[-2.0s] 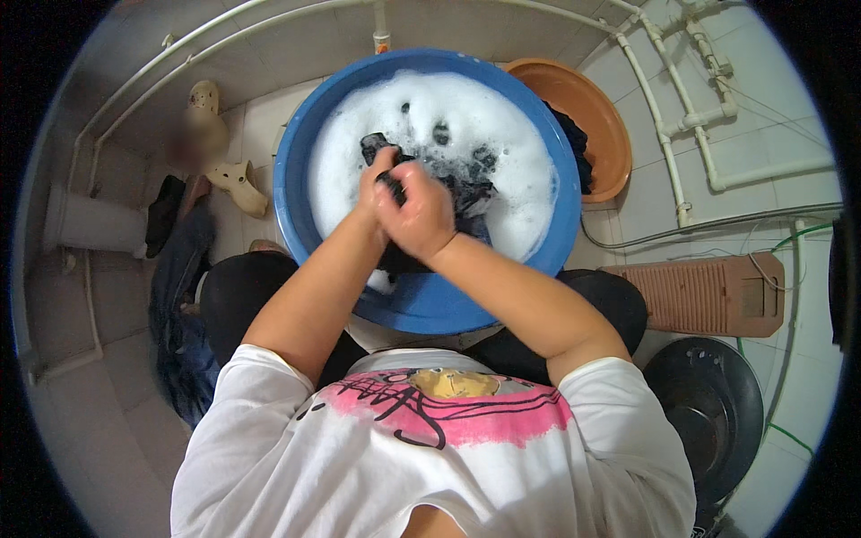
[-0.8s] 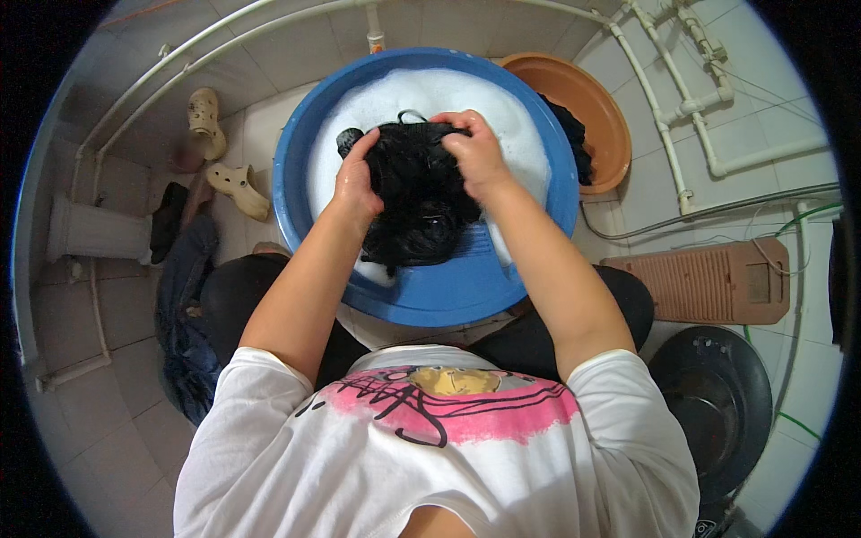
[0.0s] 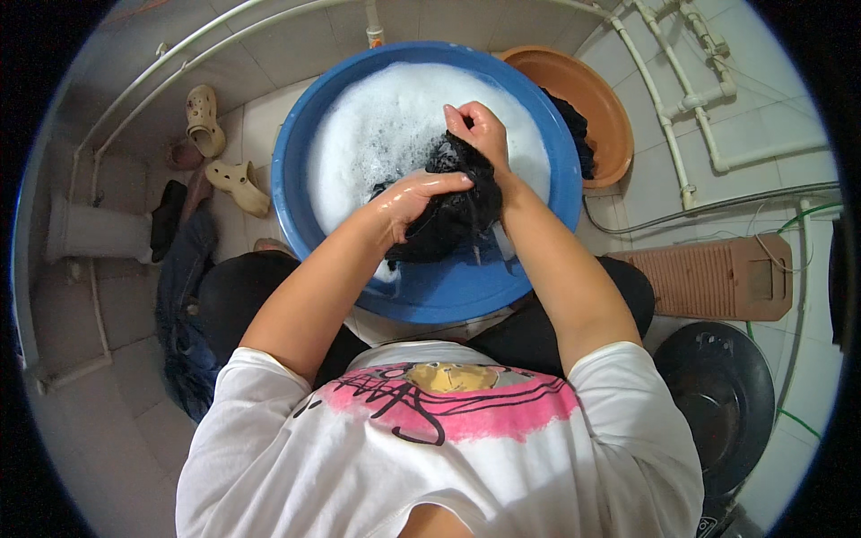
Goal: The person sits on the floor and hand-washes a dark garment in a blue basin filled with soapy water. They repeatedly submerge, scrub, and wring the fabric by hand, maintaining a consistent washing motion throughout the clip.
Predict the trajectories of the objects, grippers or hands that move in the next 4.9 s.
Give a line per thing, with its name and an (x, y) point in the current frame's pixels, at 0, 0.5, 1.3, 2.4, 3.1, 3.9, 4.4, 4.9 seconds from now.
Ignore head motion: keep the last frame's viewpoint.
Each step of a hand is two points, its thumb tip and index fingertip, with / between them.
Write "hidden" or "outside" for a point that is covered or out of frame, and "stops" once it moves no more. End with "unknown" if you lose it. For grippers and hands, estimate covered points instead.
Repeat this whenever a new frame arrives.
black garment: (447, 208) (392, 156) (429, 204) (428, 205) (415, 199) (416, 220) (393, 181) (428, 173)
left hand: (451, 168)/(465, 181) (291, 90)/(323, 71) (418, 183)/(383, 157) (369, 151)/(396, 146) (414, 139)/(404, 136) (392, 137)/(408, 139) (366, 100)/(355, 95) (396, 123)/(408, 127)
right hand: (445, 108)/(452, 119) (427, 173)/(412, 167) (462, 165)/(482, 147) (368, 179)/(378, 171) (420, 159)/(430, 141) (396, 145)/(411, 145) (428, 163)/(427, 155) (472, 110)/(470, 102)

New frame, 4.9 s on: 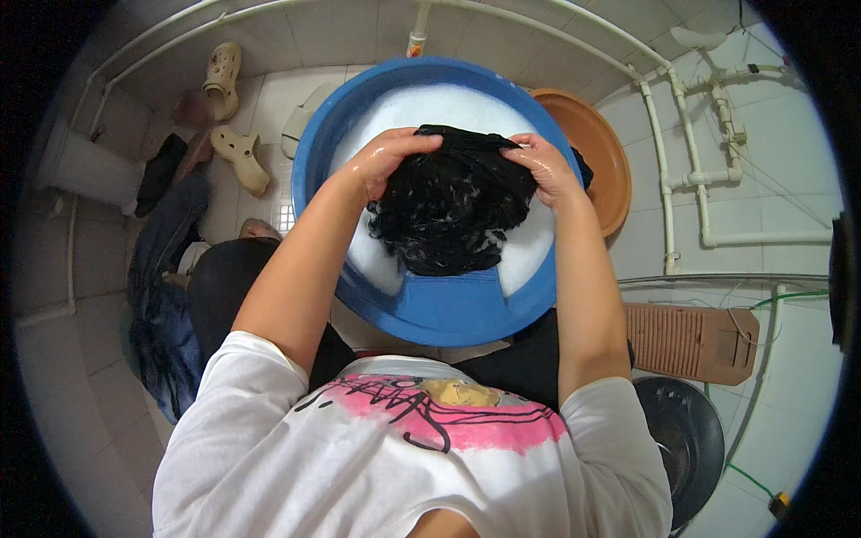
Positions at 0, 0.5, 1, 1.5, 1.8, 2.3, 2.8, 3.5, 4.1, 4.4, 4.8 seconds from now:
black garment: (451, 199) (433, 204) (448, 177) (426, 224) (427, 207) (443, 197) (433, 221) (423, 207) (435, 222) (430, 213) (420, 195)
left hand: (439, 145)/(445, 150) (411, 171)/(392, 149) (424, 155)/(434, 159) (434, 158)/(443, 165) (428, 159)/(421, 153) (414, 156)/(423, 165) (435, 149)/(441, 165) (411, 130)/(422, 151) (411, 167)/(417, 167) (452, 157)/(448, 170) (414, 148)/(400, 149)
right hand: (505, 148)/(503, 139) (466, 188)/(478, 178) (393, 197)/(403, 181) (443, 160)/(452, 156) (453, 193)/(460, 168) (393, 198)/(411, 187) (454, 156)/(465, 161) (435, 179)/(449, 153) (399, 188)/(412, 183) (472, 152)/(479, 158) (458, 208)/(464, 192)

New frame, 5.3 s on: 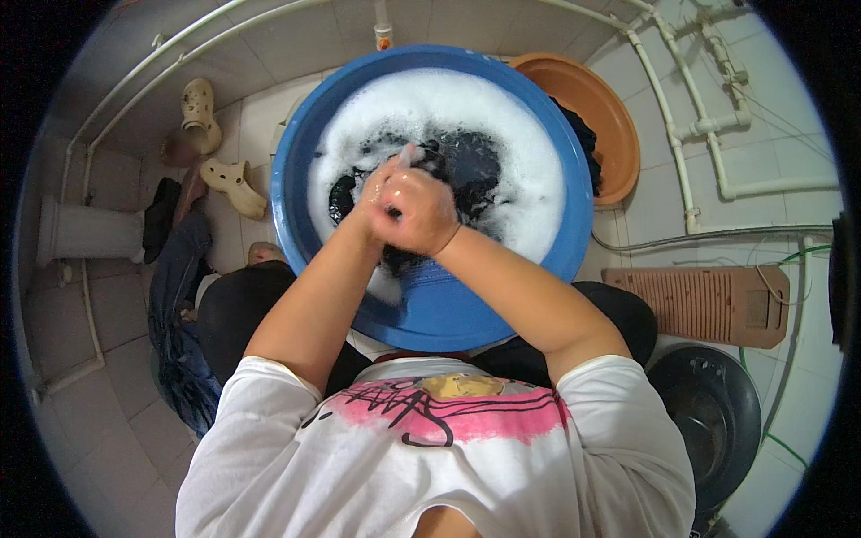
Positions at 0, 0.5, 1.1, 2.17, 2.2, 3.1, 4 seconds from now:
black garment: (424, 188) (428, 223) (428, 183) (418, 215) (411, 214) (409, 173) (413, 177)
left hand: (401, 149)/(426, 157) (427, 155)/(436, 167) (400, 154)/(391, 148) (408, 167)/(420, 171) (405, 167)/(417, 171) (380, 119)/(398, 111) (397, 141)/(426, 148)
right hand: (382, 201)/(391, 195) (439, 147)/(445, 142) (474, 128)/(480, 129) (413, 165)/(421, 169) (401, 174)/(409, 177) (443, 184)/(439, 152) (381, 228)/(373, 207)

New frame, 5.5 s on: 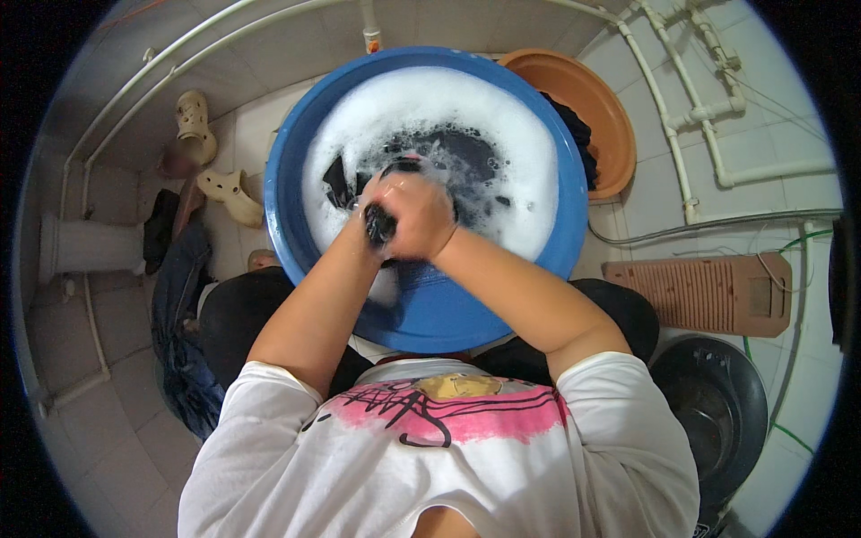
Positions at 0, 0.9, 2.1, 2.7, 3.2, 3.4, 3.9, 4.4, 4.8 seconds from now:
black garment: (401, 195) (421, 192) (411, 190) (414, 212) (431, 189) (416, 185) (410, 180) (403, 185) (431, 182)
left hand: (389, 171)/(406, 164) (383, 150)/(386, 153) (355, 138)/(369, 147) (403, 167)/(422, 169) (402, 147)/(423, 155) (377, 153)/(375, 149) (392, 146)/(414, 162) (390, 163)/(410, 166) (421, 160)/(404, 132)
right hand: (376, 218)/(378, 192) (464, 171)/(467, 142) (448, 174)/(466, 154) (401, 173)/(416, 171) (465, 142)/(481, 141) (451, 179)/(467, 157) (376, 216)/(370, 202) (376, 185)/(386, 186) (483, 148)/(480, 129)

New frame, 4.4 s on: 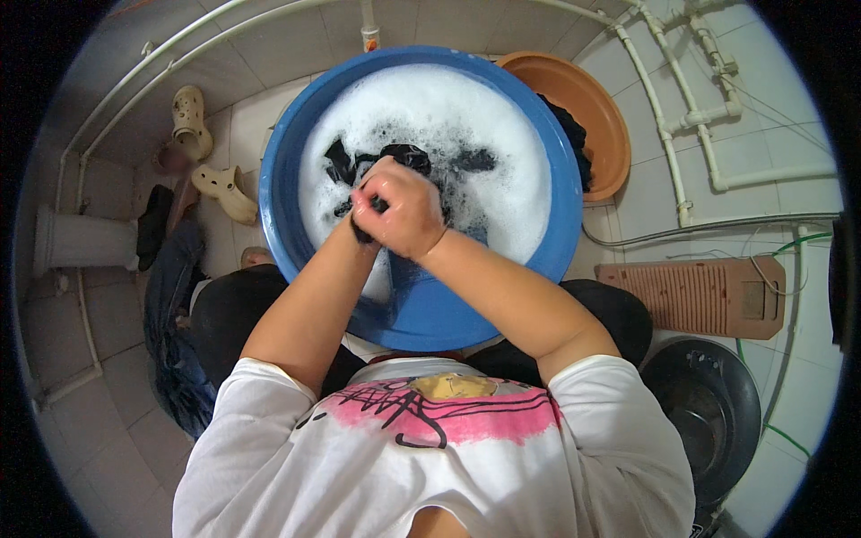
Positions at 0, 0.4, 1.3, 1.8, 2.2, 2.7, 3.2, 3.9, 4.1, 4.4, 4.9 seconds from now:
black garment: (404, 182) (431, 180) (414, 180) (427, 178) (399, 175) (425, 202) (405, 178) (418, 169) (420, 202) (423, 196) (432, 169)
left hand: (391, 160)/(411, 163) (422, 158)/(406, 129) (382, 145)/(398, 154) (411, 197)/(391, 177) (369, 131)/(400, 141) (409, 164)/(421, 165) (384, 153)/(376, 149) (388, 163)/(402, 163) (399, 154)/(420, 165) (417, 143)/(419, 152) (410, 219)/(389, 159)
right hand: (377, 180)/(387, 182) (483, 148)/(481, 129) (451, 173)/(453, 171) (457, 183)/(478, 162) (417, 172)/(433, 154) (421, 154)/(433, 153) (432, 162)/(457, 134) (383, 202)/(376, 195) (412, 157)/(421, 157) (440, 143)/(449, 144) (454, 173)/(461, 139)

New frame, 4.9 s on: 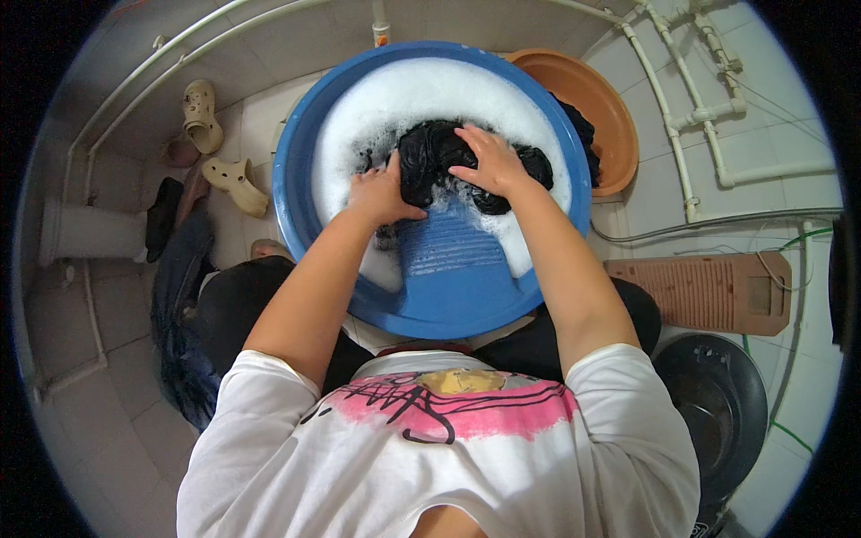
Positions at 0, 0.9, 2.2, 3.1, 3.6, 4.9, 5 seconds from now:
black garment: (437, 161) (432, 158) (433, 173) (431, 162) (436, 158) (457, 184) (458, 173)
left hand: (417, 210)/(395, 152) (356, 135)/(374, 138) (390, 130)/(416, 133) (462, 188)/(449, 181) (384, 110)/(387, 111) (417, 176)/(420, 167) (386, 136)/(407, 138)
right hand: (460, 164)/(466, 132) (517, 100)/(505, 105) (377, 214)/(382, 181) (498, 110)/(487, 112) (513, 140)/(510, 120) (530, 125)/(520, 120) (544, 106)/(526, 98)

